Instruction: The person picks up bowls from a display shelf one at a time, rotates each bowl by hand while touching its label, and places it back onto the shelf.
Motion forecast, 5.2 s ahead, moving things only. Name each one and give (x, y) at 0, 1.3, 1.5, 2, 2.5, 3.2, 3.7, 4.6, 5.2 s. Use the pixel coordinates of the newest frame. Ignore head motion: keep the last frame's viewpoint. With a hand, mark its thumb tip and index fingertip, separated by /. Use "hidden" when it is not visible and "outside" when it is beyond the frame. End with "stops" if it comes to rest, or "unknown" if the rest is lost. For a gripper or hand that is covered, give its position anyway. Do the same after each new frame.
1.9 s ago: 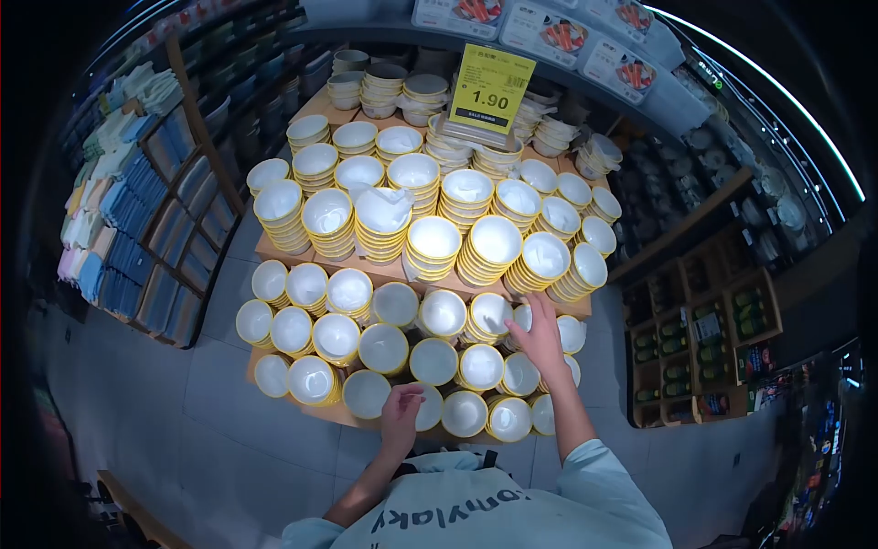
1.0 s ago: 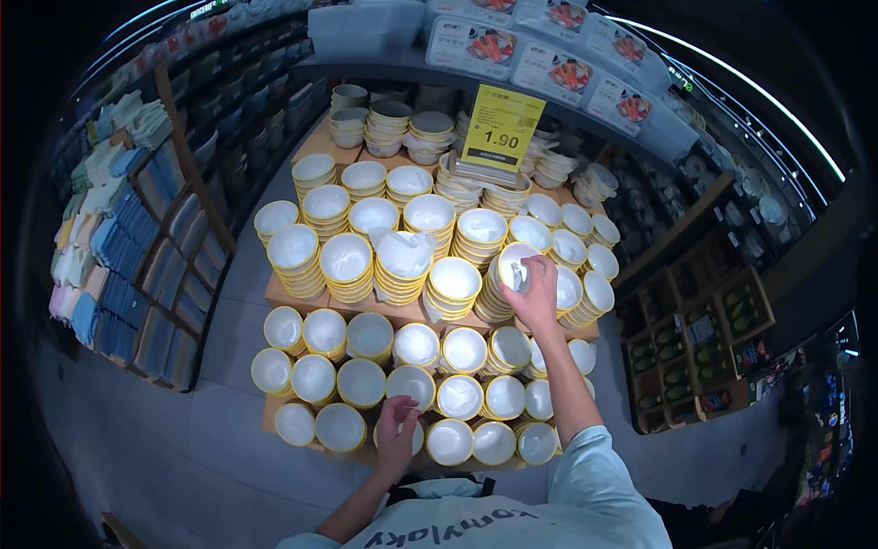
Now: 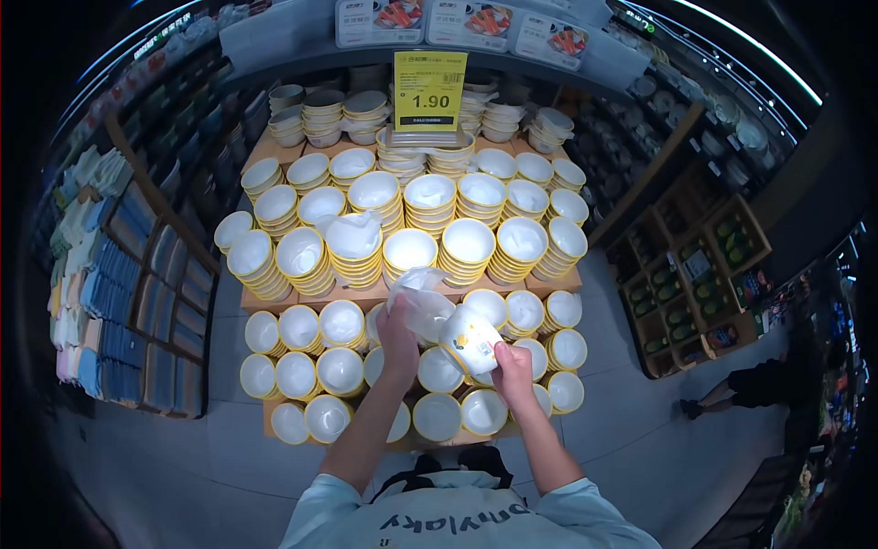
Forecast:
white bowl with yellow rim: (471, 340) (567, 366) (563, 363) (570, 366) (569, 370) (562, 368) (562, 372) (420, 367) (323, 374)
thin translucent white wrapping sheet: (418, 299) (484, 222) (481, 233) (473, 234) (474, 231) (478, 207) (474, 234) (465, 240) (465, 240)
left hand: (398, 298)/(404, 290) (486, 237)/(485, 226) (480, 247)/(485, 240) (475, 247)/(477, 240) (491, 254)/(484, 252) (493, 226)/(491, 222) (505, 247)/(488, 249) (411, 382)/(395, 318) (292, 373)/(290, 323)
right hand: (498, 345)/(478, 348) (593, 367)/(579, 372) (590, 365)/(577, 370) (593, 366)/(582, 374) (593, 368)/(580, 372) (585, 369)/(574, 376) (583, 370)/(573, 379) (445, 367)/(437, 390) (314, 384)/(323, 398)

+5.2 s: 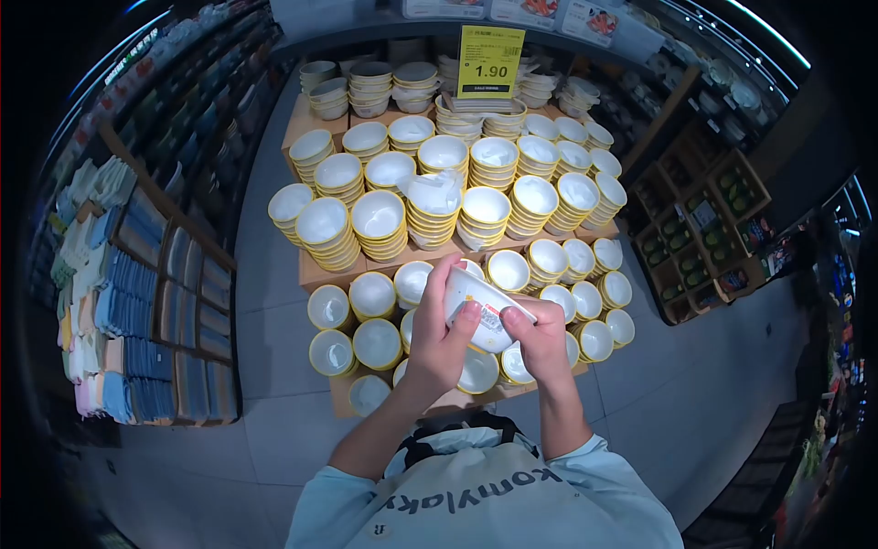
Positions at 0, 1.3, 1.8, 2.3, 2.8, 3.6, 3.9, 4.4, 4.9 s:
white bowl with yellow rim: (483, 309) (509, 291) (510, 317) (500, 321) (495, 314) (476, 318) (456, 313) (380, 314) (384, 334)
left hand: (475, 306)/(457, 260) (492, 303)/(484, 266) (479, 297)/(504, 285) (461, 277)/(471, 309) (462, 273)/(476, 284) (431, 277)/(452, 299) (456, 319)/(421, 284) (357, 331)/(357, 306) (364, 351)/(365, 318)
right hand: (501, 311)/(497, 328) (503, 337)/(513, 328) (508, 351)/(535, 305) (543, 276)/(533, 309) (498, 290)/(508, 301) (496, 306)/(498, 310) (470, 309)/(474, 317) (377, 358)/(381, 345) (387, 380)/(373, 299)

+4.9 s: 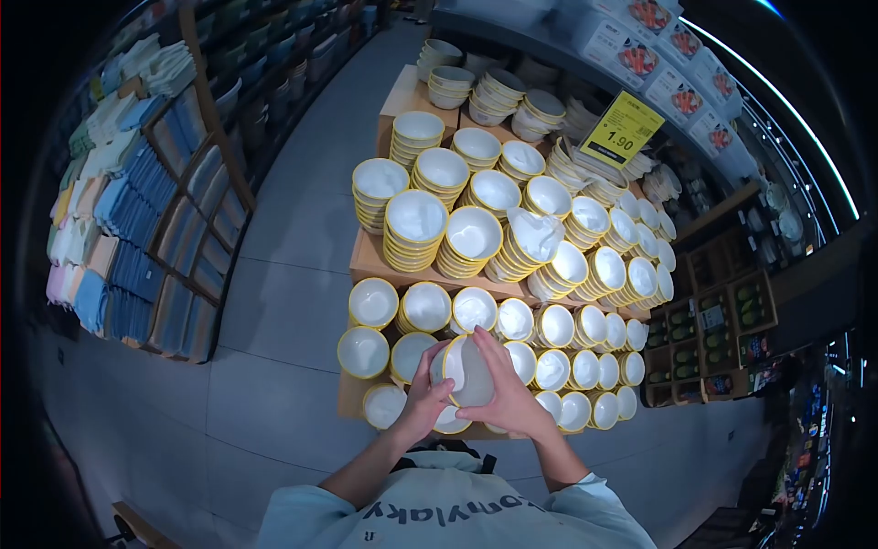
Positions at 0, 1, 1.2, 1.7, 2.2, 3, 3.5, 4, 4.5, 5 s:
white bowl with yellow rim: (469, 369) (505, 180) (503, 167) (491, 180) (491, 180) (499, 186) stops
white bowl with yellow rim: (593, 324) (593, 324) (593, 324) (593, 324) (593, 324) (593, 324) (593, 324) (593, 324) (611, 320) (666, 374)
left hand: (452, 384)/(447, 344) (361, 364)/(370, 351) (357, 369)/(361, 359) (350, 368)/(353, 358) (369, 365)/(373, 358) (580, 423)/(580, 422) (622, 449)/(621, 450) (589, 415)/(590, 414) (596, 384)/(590, 374) (684, 383)/(669, 349)
right hand: (460, 417)/(476, 334) (488, 202)/(516, 159) (485, 184)/(513, 152) (479, 195)/(504, 163) (477, 197)/(501, 167) (638, 435)/(639, 433) (644, 433)/(645, 430) (595, 345)/(602, 331) (612, 340)/(612, 338) (690, 361)/(684, 374)

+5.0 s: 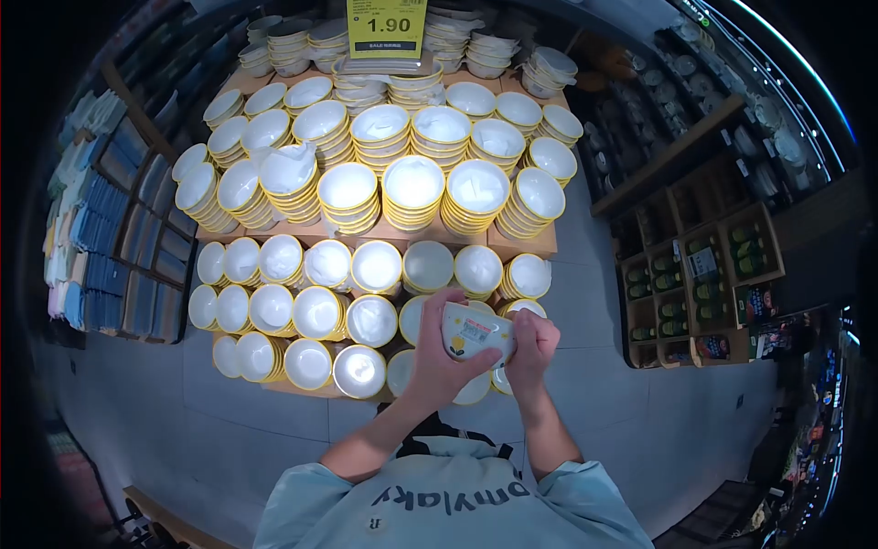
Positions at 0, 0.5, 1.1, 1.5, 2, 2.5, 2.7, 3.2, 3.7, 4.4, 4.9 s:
white bowl with yellow rim: (476, 334) (524, 369) (535, 372) (537, 372) (521, 349) (499, 354) (483, 361) (381, 367) (363, 321) stops
left hand: (497, 355)/(459, 289) (551, 402)/(497, 342) (560, 398)/(514, 348) (551, 390)/(518, 347) (533, 370)/(493, 317) (489, 365)/(473, 327) (482, 370)/(467, 335) (363, 374)/(363, 344) (269, 359)/(274, 345) (261, 365)/(264, 348) (255, 363)/(256, 348)
right hand: (518, 314)/(512, 338) (543, 366)/(551, 348) (561, 363)/(568, 349) (567, 361)/(570, 351) (544, 358)/(547, 358) (486, 397)/(531, 328) (477, 405)/(500, 326) (377, 407)/(380, 332) (348, 345)/(367, 298) (348, 340)/(367, 299) (315, 332)/(330, 294)

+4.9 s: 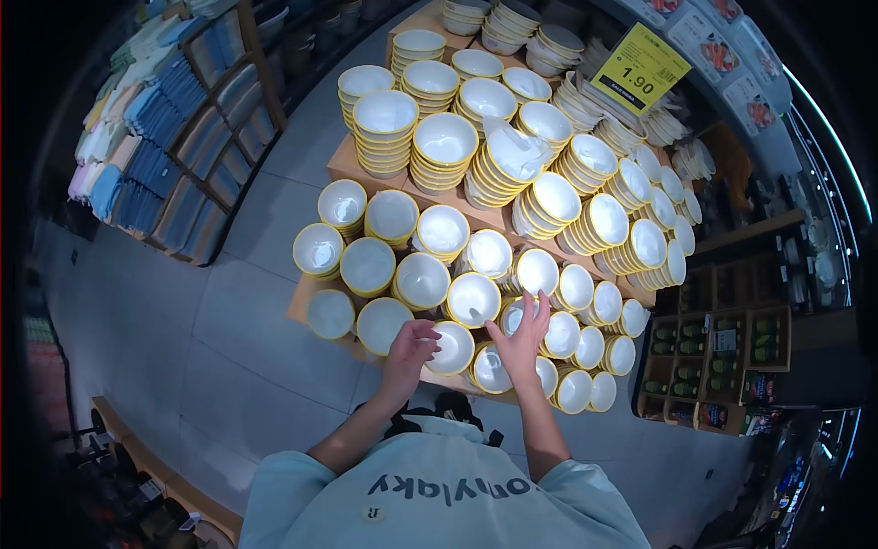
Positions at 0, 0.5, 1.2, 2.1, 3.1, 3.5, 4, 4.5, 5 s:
white bowl with yellow rim: (421, 279) (420, 277) (418, 289) (449, 327) (491, 423) (487, 424) (418, 318) (404, 289) (450, 290)
left hand: (432, 343)/(433, 326) (404, 340)/(407, 331) (431, 305)/(398, 254) (433, 318)/(423, 304) (463, 429)/(478, 390) (442, 407)/(491, 401) (375, 307)/(412, 299) (373, 276)/(395, 259) (407, 266)/(433, 259)
right hand: (489, 323)/(526, 293) (411, 310)/(414, 301) (434, 294)/(433, 301) (450, 315)/(473, 325) (500, 459)/(509, 454) (491, 457)/(504, 457) (388, 362)/(404, 361) (371, 342)/(431, 254) (422, 330)/(466, 264)

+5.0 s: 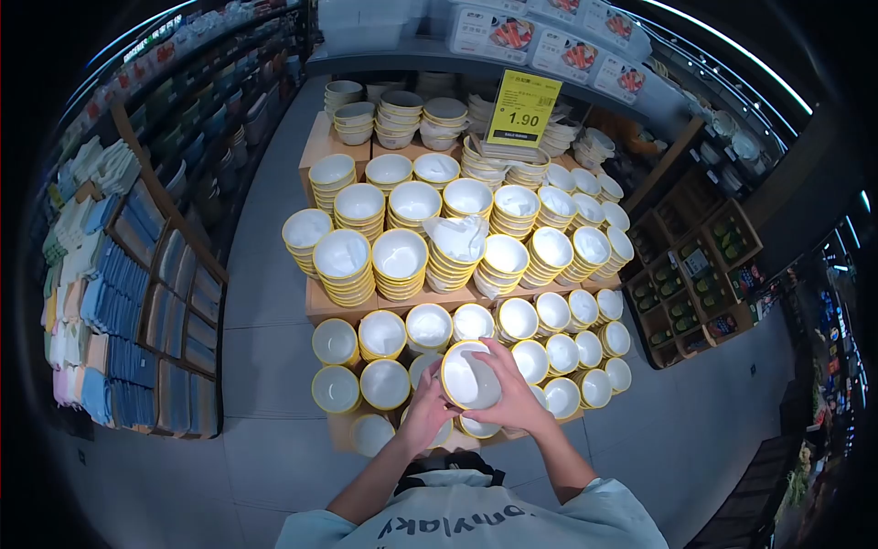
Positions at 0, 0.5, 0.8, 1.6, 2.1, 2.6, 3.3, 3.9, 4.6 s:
white bowl with yellow rim: (471, 376) (524, 238) (510, 241) (505, 249) stops
white bowl with yellow rim: (591, 246) (591, 246) (591, 246) (591, 246) (591, 246) (591, 246) (591, 246) (593, 244) (602, 319)
left hand: (434, 377)/(446, 360) (397, 393)/(409, 387) (388, 405)/(391, 396) (389, 403)/(386, 392) (401, 418)/(369, 388) (409, 416)/(378, 387) (517, 405)/(502, 385) (534, 412)/(523, 396) (621, 333)/(585, 277)
right hand: (469, 415)/(476, 354) (514, 256)/(538, 228) (498, 259)/(522, 231) (492, 267)/(516, 232) (485, 354)/(487, 344) (471, 389)/(473, 380) (603, 290)/(613, 274) (591, 263)/(593, 260) (632, 317)/(621, 306)

